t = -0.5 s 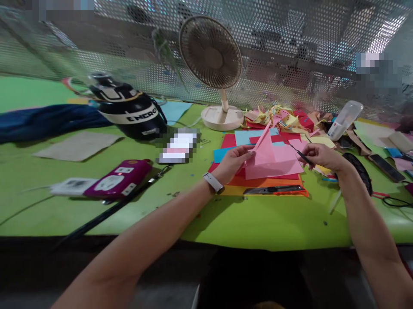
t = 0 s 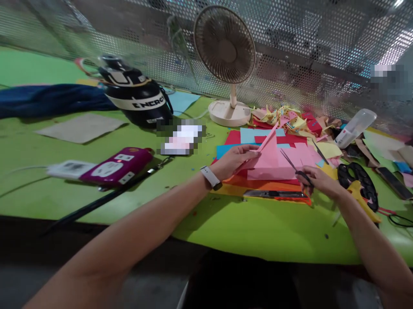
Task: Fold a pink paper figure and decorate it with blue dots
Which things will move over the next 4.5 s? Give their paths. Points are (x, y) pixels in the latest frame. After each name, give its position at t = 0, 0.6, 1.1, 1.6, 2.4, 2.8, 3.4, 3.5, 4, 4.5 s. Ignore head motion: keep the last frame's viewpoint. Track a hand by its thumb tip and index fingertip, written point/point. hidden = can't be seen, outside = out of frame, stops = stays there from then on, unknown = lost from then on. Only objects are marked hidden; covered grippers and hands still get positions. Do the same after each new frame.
black-handled scissors: (297, 172) (293, 182) (291, 181) stops
right hand: (292, 178)/(300, 181) (284, 191)/(297, 190) (283, 191)/(297, 190) (284, 192)/(296, 190) (283, 190)/(295, 190) stops

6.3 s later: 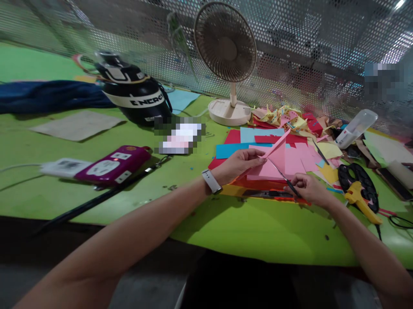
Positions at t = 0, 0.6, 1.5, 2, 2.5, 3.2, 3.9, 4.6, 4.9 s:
folded pink paper figure: (277, 152) (277, 151) (277, 152) (272, 149) (269, 148) (269, 157) (269, 167) (269, 176) (271, 181)
black-handled scissors: (288, 181) (288, 181) (288, 181) (292, 182) (315, 163) (314, 169) stops
orange and black utility knife: (276, 195) (276, 195) (276, 195) (276, 195) (276, 195) (276, 195) (307, 158) (321, 168) (321, 168)
left hand: (268, 162)/(267, 157) (268, 162)/(267, 157) (268, 162)/(267, 157) (265, 155)/(263, 152) (264, 155)/(260, 152) (263, 160)/(260, 157) unknown
right hand: (280, 191)/(293, 190) (280, 191)/(292, 190) (281, 190)/(292, 190) (285, 188)/(294, 188) (310, 165)/(316, 170) (294, 186)/(298, 180) (307, 168)/(312, 168) (283, 181)/(273, 173) (283, 181)/(275, 179)

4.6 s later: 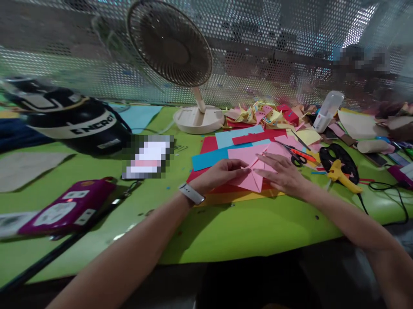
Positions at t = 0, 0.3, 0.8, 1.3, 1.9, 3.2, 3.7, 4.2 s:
folded pink paper figure: (253, 174) (257, 178) (253, 183) (256, 182) (254, 182) (256, 181) stops
left hand: (253, 171)/(250, 171) (252, 174)/(253, 173) (247, 176)/(256, 175) (250, 176)/(255, 176) (250, 176)/(255, 176) (252, 175)/(255, 174) (251, 184)/(251, 184) (252, 190)/(252, 187)
right hand: (268, 175)/(256, 171) (268, 175)/(261, 176) (263, 178)/(262, 179) (262, 176)/(266, 178) (261, 171)/(264, 175) (263, 177)/(265, 179) (262, 175)/(265, 177) (258, 174)/(264, 177)

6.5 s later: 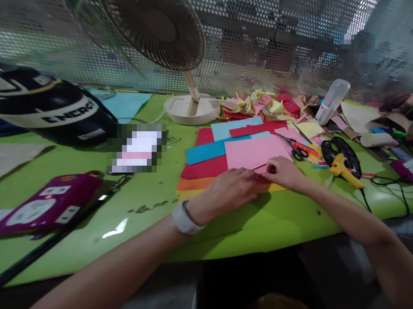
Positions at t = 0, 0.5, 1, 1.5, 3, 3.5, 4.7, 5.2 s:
folded pink paper figure: (262, 175) (262, 175) (262, 173) (262, 173) (260, 162) (256, 170) (256, 165) (256, 160)
right hand: (262, 174)/(269, 176) (268, 175)/(266, 169) (269, 174)/(265, 169) (266, 176)/(265, 169) (296, 133)/(287, 140) (266, 170)/(253, 167) (266, 173)/(254, 172) (263, 170)/(257, 169)

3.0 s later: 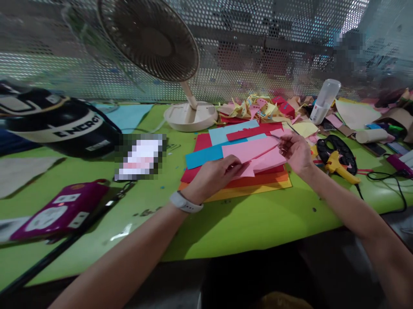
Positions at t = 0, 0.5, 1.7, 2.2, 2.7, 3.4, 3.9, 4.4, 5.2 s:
folded pink paper figure: (256, 163) (253, 171) (251, 166) (252, 161) (253, 162) (247, 167) (249, 167) (254, 161) (257, 166)
left hand: (242, 166)/(240, 168) (239, 166)/(242, 167) (245, 156)/(248, 156) (245, 156)/(248, 154) (252, 167)/(255, 158) (251, 165)/(253, 157) (252, 167)/(253, 161) (251, 176)/(244, 167) (254, 172)/(254, 172)
right hand: (289, 133)/(280, 140) (262, 171)/(249, 168) (262, 173)/(250, 173) (258, 171)/(253, 170) (257, 166)/(258, 157) (259, 163)/(258, 155) (260, 161)/(260, 159) (267, 155)/(267, 155) (263, 162)/(265, 160)

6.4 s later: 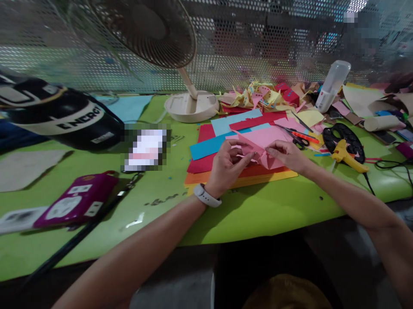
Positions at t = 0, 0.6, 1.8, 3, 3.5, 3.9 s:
folded pink paper figure: (259, 154) (260, 155) (260, 158) (267, 164) (274, 163) (272, 164)
left hand: (257, 154)/(245, 146) (259, 157)/(253, 158) (261, 159)/(249, 158) (263, 181)/(268, 172) (264, 180)/(269, 172) (264, 177)/(268, 170)
right hand: (264, 151)/(265, 154) (263, 152)/(265, 154) (260, 164)/(263, 156) (268, 161)/(267, 158) (297, 113)/(295, 118) (278, 165)/(273, 158)

